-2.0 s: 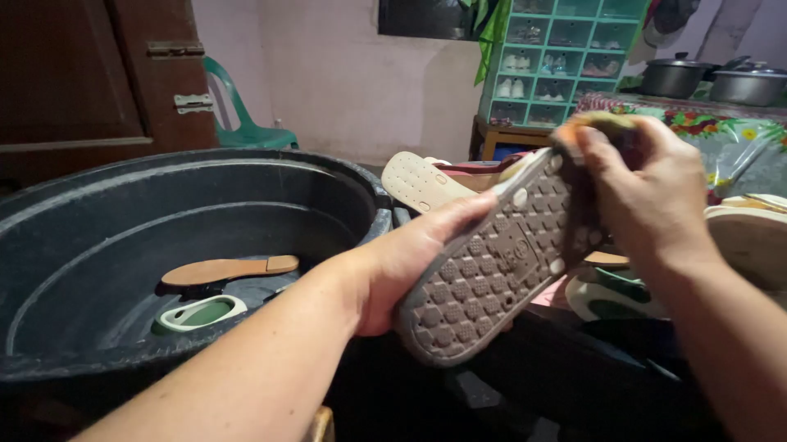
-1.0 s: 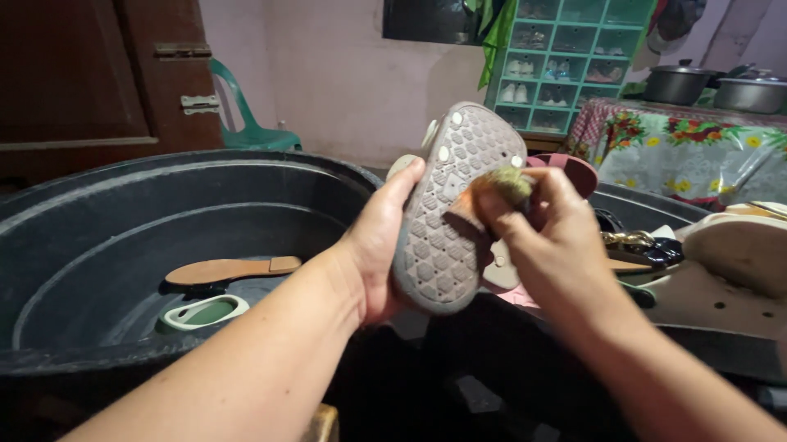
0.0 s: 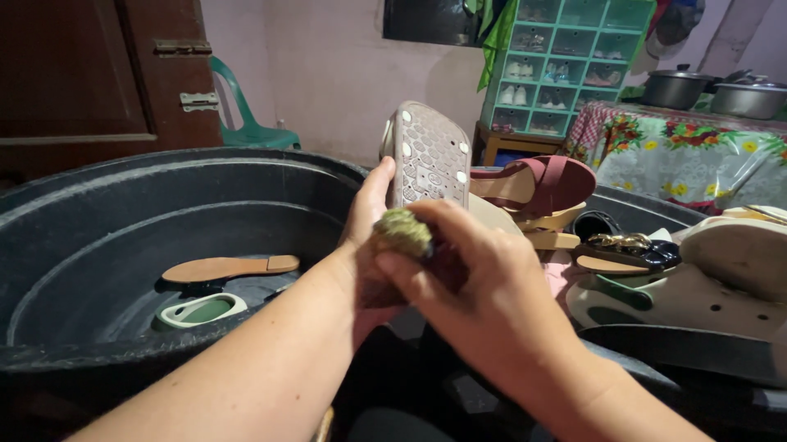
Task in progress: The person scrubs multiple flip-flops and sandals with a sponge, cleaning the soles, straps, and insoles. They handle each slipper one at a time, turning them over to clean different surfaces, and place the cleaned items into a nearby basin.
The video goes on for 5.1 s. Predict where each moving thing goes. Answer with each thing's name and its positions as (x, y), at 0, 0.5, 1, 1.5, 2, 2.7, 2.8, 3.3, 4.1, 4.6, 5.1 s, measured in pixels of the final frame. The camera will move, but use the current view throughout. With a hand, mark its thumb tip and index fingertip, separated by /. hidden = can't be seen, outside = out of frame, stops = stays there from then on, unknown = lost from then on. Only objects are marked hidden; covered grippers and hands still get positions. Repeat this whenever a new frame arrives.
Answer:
brown-soled sandal with white strap: (430, 184) (407, 190) (416, 195) (417, 199) (418, 202) (418, 204) (417, 204) (410, 204) (216, 245) (260, 285) (260, 285)
multicolored scrubbing sponge: (401, 236) (427, 238) (486, 201) (483, 206) (485, 205) (484, 206) (484, 205) (465, 197) (360, 191) (512, 203) (584, 237)
left hand: (391, 153)/(470, 174) (360, 157)/(443, 174) (368, 162)/(446, 167) (373, 163)/(450, 168) (373, 168)/(448, 174) (373, 167)/(450, 175) (373, 169)/(450, 176) (366, 167)/(441, 174) (271, 143)/(338, 177) (424, 171)/(469, 188) (590, 291)/(589, 288)
right hand: (397, 264)/(414, 219) (420, 267)/(435, 223) (482, 212)/(485, 193) (478, 215)/(478, 197) (482, 214)/(483, 196) (480, 213)/(482, 195) (480, 213)/(482, 195) (456, 204)/(457, 188) (356, 191)/(363, 182) (507, 203)/(514, 192) (573, 240)/(586, 232)

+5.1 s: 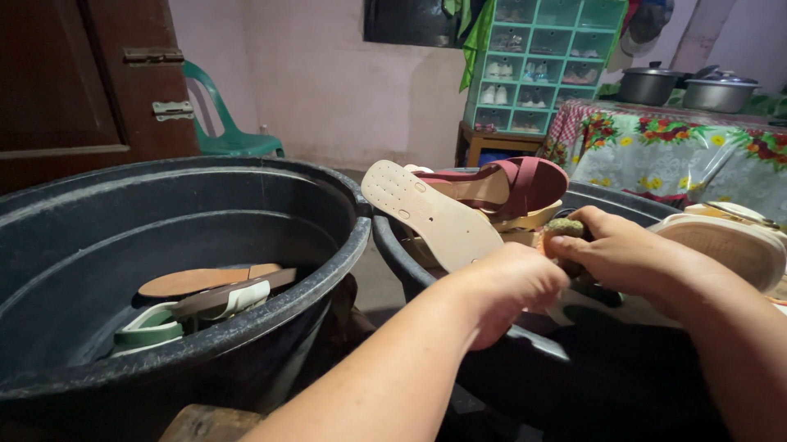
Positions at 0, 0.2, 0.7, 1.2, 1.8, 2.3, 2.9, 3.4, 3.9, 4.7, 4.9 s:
multicolored scrubbing sponge: (559, 238) (556, 245) (586, 180) (546, 191) (592, 156) (591, 150) (520, 179) (502, 193) (487, 213) (502, 200) (483, 227)
black flip-flop with pink sole: (615, 334) (615, 334) (580, 269) (524, 245) (538, 199) (514, 195) (507, 191) (506, 197) (487, 192) (500, 203) (492, 197)
left hand: (563, 291)/(563, 287) (624, 386)/(588, 347) (547, 273)/(535, 260) (434, 174)/(443, 206) (516, 189)/(569, 225) (488, 175)/(548, 216) (461, 177)/(526, 206) (470, 185)/(529, 216) (445, 189)/(514, 210) (458, 188)/(526, 218) (452, 186)/(522, 216)
right hand: (549, 242)/(562, 233) (545, 245)/(559, 232) (587, 180)/(577, 189) (552, 196)/(550, 201) (585, 159)/(558, 180) (585, 149)/(604, 141) (503, 186)/(521, 156) (501, 204)/(509, 174) (473, 239)/(460, 221) (493, 220)/(491, 210) (483, 250)/(469, 236)

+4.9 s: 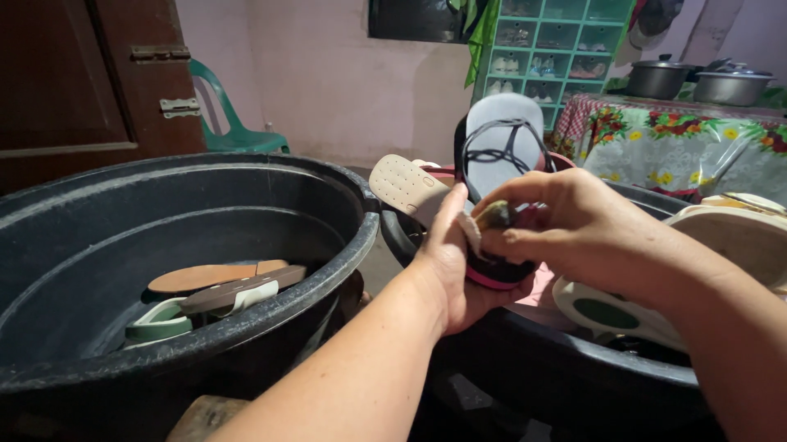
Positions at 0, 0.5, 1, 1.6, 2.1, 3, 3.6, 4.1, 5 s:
multicolored scrubbing sponge: (492, 221) (488, 209) (495, 222) (493, 211) (504, 223) (529, 186) (515, 204) (513, 202) (500, 219)
black flip-flop with pink sole: (500, 190) (498, 191) (505, 193) (510, 194) (512, 194) (516, 198) (510, 194) stops
left hand: (458, 180)/(530, 210) (461, 187)/(529, 204) (460, 183)/(534, 213) (474, 186)/(536, 212) (465, 185)/(537, 212) (474, 180)/(540, 210) (467, 182)/(536, 211) (465, 181)/(535, 210) (460, 185)/(529, 214)
right hand: (492, 244)/(477, 230) (495, 255)/(472, 216) (501, 257)/(502, 250) (495, 242)/(476, 198) (502, 254)/(483, 229) (505, 203)/(509, 174) (517, 241)/(503, 203) (499, 230)/(511, 208) (486, 247)/(497, 232)

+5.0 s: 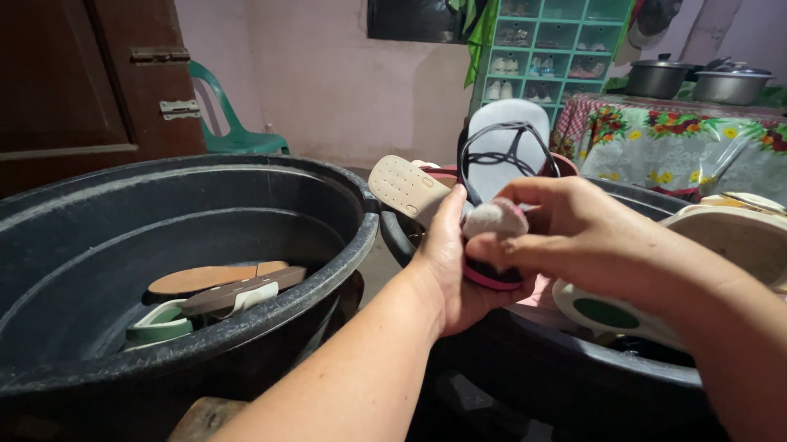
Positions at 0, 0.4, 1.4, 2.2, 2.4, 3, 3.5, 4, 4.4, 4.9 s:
multicolored scrubbing sponge: (497, 220) (496, 215) (504, 219) (512, 197) (488, 231) (497, 212) (514, 205) (523, 204) (513, 205) (525, 192)
right hand: (484, 248)/(495, 232) (492, 250)/(502, 214) (499, 252)/(487, 214) (501, 225)/(495, 190) (484, 252)/(455, 230) (488, 243)/(477, 199) (508, 227)/(506, 201) (519, 224)/(513, 193) (507, 227)/(507, 202) (522, 209)/(518, 180)

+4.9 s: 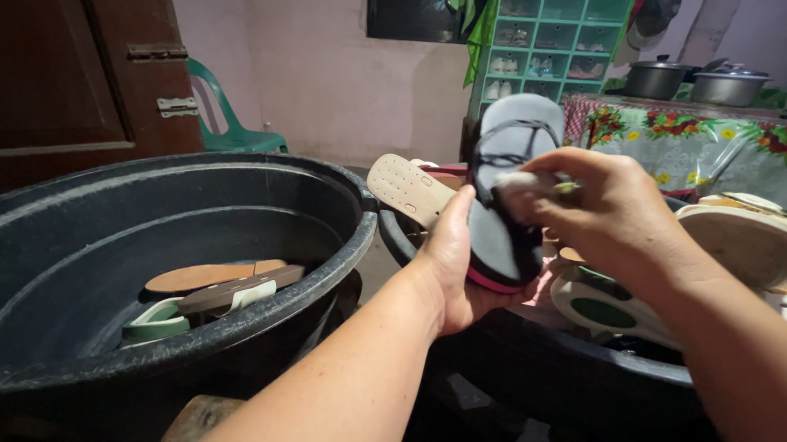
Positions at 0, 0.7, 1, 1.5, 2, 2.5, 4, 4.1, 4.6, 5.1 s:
multicolored scrubbing sponge: (529, 189) (486, 225) (542, 177) (550, 175) (549, 171) (539, 182) (489, 206) (472, 213) (462, 231) (454, 234)
black flip-flop with pink sole: (514, 194) (513, 193) (528, 196) (530, 196) (530, 198) (525, 200) (493, 181) (492, 179) (450, 179) (439, 178)
left hand: (470, 181)/(536, 212) (476, 176)/(536, 207) (485, 182)/(548, 212) (487, 183)/(548, 211) (489, 181)/(551, 213) (483, 181)/(546, 210) (445, 183)/(510, 211) (442, 181)/(505, 214) (412, 178)/(487, 191) (399, 174)/(479, 191)
right hand: (525, 207)/(522, 178) (490, 250)/(465, 218) (526, 187)/(529, 167) (535, 186)/(539, 165) (539, 183)/(541, 163) (526, 194)/(541, 172) (491, 235)/(480, 201) (472, 240)/(465, 215) (461, 260)/(451, 224) (455, 263)/(434, 218)

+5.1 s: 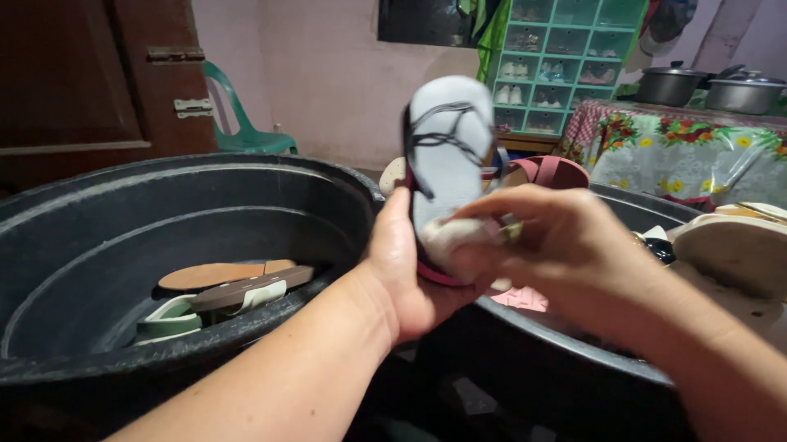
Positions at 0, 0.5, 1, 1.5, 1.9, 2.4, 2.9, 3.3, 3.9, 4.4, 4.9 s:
multicolored scrubbing sponge: (465, 236) (460, 222) (621, 147) (539, 194) (543, 186) (538, 184) (517, 191) (608, 168) (525, 184) (626, 125) (603, 134)
black flip-flop with pink sole: (449, 179) (481, 189) (510, 208) (501, 233) (504, 234) (501, 231) (502, 232) (512, 229) (492, 199) (507, 178) (506, 184)
left hand: (409, 175)/(489, 194) (425, 174)/(487, 215) (458, 186)/(501, 229) (474, 196)/(493, 250) (472, 204)/(494, 253) (468, 202)/(491, 247) (464, 202)/(485, 247) (466, 202)/(488, 246) (433, 178)/(477, 221) (433, 171)/(482, 212) (440, 176)/(484, 213)
right hand: (466, 265)/(444, 219) (473, 254)/(463, 223) (628, 152)/(622, 136) (538, 218)/(533, 189) (550, 200)/(542, 177) (539, 205)/(540, 182) (520, 205)/(519, 186) (605, 169)/(603, 164) (531, 202)/(528, 176) (619, 127)/(633, 111) (592, 138)/(607, 124)

